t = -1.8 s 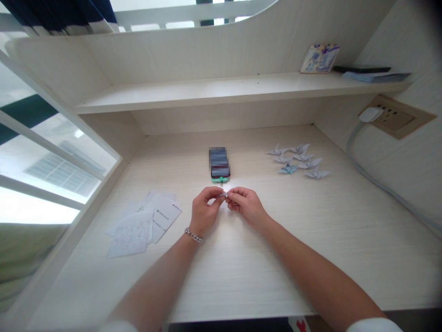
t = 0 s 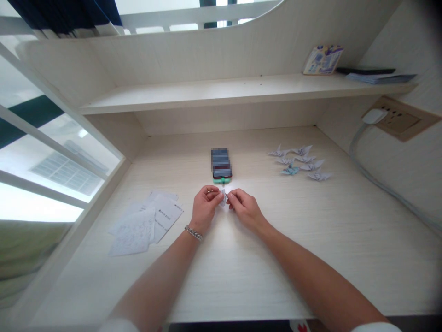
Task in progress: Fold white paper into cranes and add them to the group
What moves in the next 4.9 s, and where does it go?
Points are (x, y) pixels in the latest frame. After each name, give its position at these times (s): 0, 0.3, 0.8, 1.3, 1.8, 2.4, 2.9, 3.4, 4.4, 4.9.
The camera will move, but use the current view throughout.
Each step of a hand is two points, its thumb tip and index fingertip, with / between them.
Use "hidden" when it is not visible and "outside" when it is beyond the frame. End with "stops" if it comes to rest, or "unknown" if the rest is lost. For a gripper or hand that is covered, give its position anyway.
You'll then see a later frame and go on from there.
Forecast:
left hand: (224, 196)/(218, 191) (224, 196)/(222, 190) (228, 201)/(224, 191) (227, 200)/(224, 197) (226, 197)/(227, 195) (224, 197)/(222, 194) (224, 199)/(225, 196) (226, 199)/(225, 202) (224, 195)/(226, 201) (228, 198)/(229, 208)

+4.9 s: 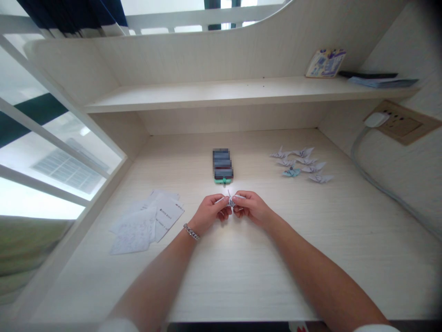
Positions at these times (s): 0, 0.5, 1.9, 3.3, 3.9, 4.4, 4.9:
white paper crane: (231, 201) (231, 197) (232, 195) (233, 195) (228, 192) (237, 190) (232, 191)
left hand: (229, 199)/(230, 208) (229, 197)/(228, 204) (226, 195)/(227, 202) (228, 195)/(229, 201) (224, 192)/(225, 198) (222, 191)/(221, 199) (226, 194)/(226, 200)
right hand: (234, 199)/(237, 205) (236, 196)/(237, 202) (237, 192)/(238, 198) (239, 189)/(238, 197) (249, 181)/(245, 195) (243, 185)/(244, 193) (240, 188)/(241, 195)

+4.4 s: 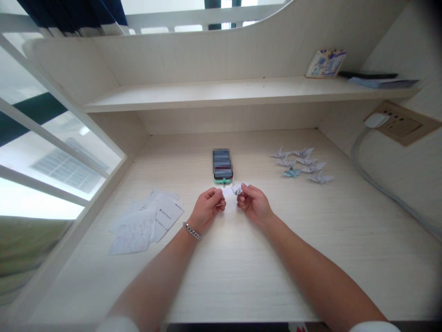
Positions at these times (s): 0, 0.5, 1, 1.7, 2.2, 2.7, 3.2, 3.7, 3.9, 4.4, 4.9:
white paper crane: (237, 190) (232, 192) (231, 186) (234, 187) (244, 181) (287, 182) (297, 179) (302, 180) (301, 180) (301, 181) (303, 183)
left hand: (222, 191)/(221, 199) (226, 194)/(225, 200) (223, 191)/(224, 198) (227, 194)/(225, 201) (226, 195)/(224, 200) (231, 199)/(228, 202) stops
right hand: (243, 185)/(244, 193) (240, 188)/(241, 195) (237, 191)/(238, 195) (239, 191)/(239, 192) (249, 184)/(248, 185) (293, 184)/(292, 186) (302, 183)/(301, 184) (306, 184)/(304, 184) (305, 183)/(304, 184) (305, 185)/(304, 184) (302, 191)/(302, 192)

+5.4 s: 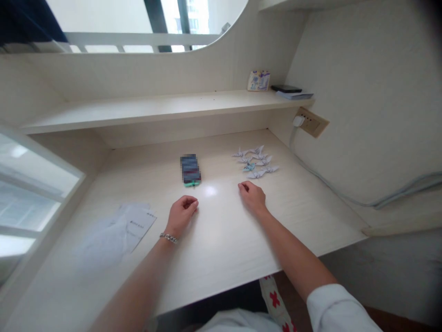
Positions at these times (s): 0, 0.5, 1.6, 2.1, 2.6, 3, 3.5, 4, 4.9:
white paper square with faint marks: (102, 247) (102, 247) (108, 254) (114, 240) (164, 226) (178, 221) (198, 218) (202, 217) (205, 216)
left hand: (199, 204)/(198, 202) (168, 235)/(167, 231) (90, 269)/(83, 271) (91, 259)/(77, 264) (144, 236)/(136, 235) (141, 235)/(143, 229) (150, 230)/(150, 226) (194, 224)/(190, 232) (188, 208)/(191, 214)
right hand: (242, 185)/(241, 187) (242, 185)/(244, 189) (239, 190)/(243, 193) (228, 199)/(229, 200) (171, 216)/(175, 221) (184, 209)/(189, 213) (203, 203)/(206, 205) (208, 197)/(208, 201) (215, 199)/(214, 204)

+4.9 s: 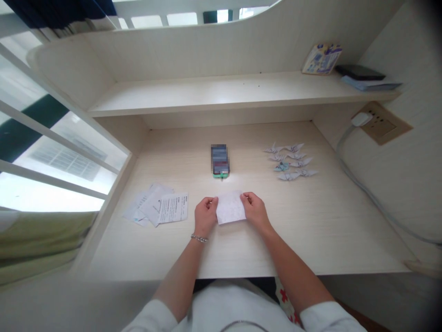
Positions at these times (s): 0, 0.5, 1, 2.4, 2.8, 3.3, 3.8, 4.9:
left hand: (218, 200)/(218, 204) (216, 203)/(215, 208) (216, 203)/(215, 207) (224, 217)/(222, 214) (214, 223)/(215, 207) (225, 224)/(227, 223) (223, 212)/(222, 213) (223, 202)/(217, 200)
right hand: (243, 195)/(240, 199) (241, 206)/(241, 200) (243, 212)/(243, 206) (228, 231)/(229, 216) (242, 224)/(235, 220) (245, 222)/(239, 220) (245, 214)/(242, 213) (243, 201)/(245, 204)

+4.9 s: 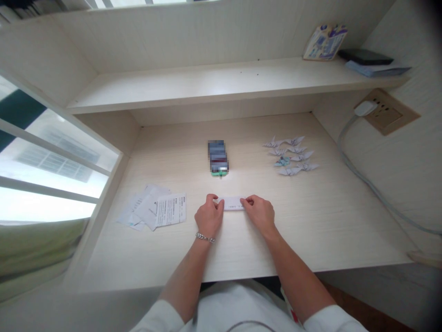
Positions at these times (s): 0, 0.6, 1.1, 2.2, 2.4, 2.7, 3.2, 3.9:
left hand: (223, 202)/(217, 199) (222, 201)/(217, 200) (222, 201)/(217, 201) (222, 201)/(220, 201) (224, 200)/(221, 202) (225, 200)/(221, 202) (225, 200)/(220, 202) (228, 218)/(233, 206)
right hand: (244, 200)/(245, 202) (244, 199)/(248, 203) (244, 199)/(247, 203) (243, 199)/(246, 203) (243, 199)/(247, 203) (245, 199)/(250, 201) (226, 216)/(226, 202) (229, 218)/(227, 205)

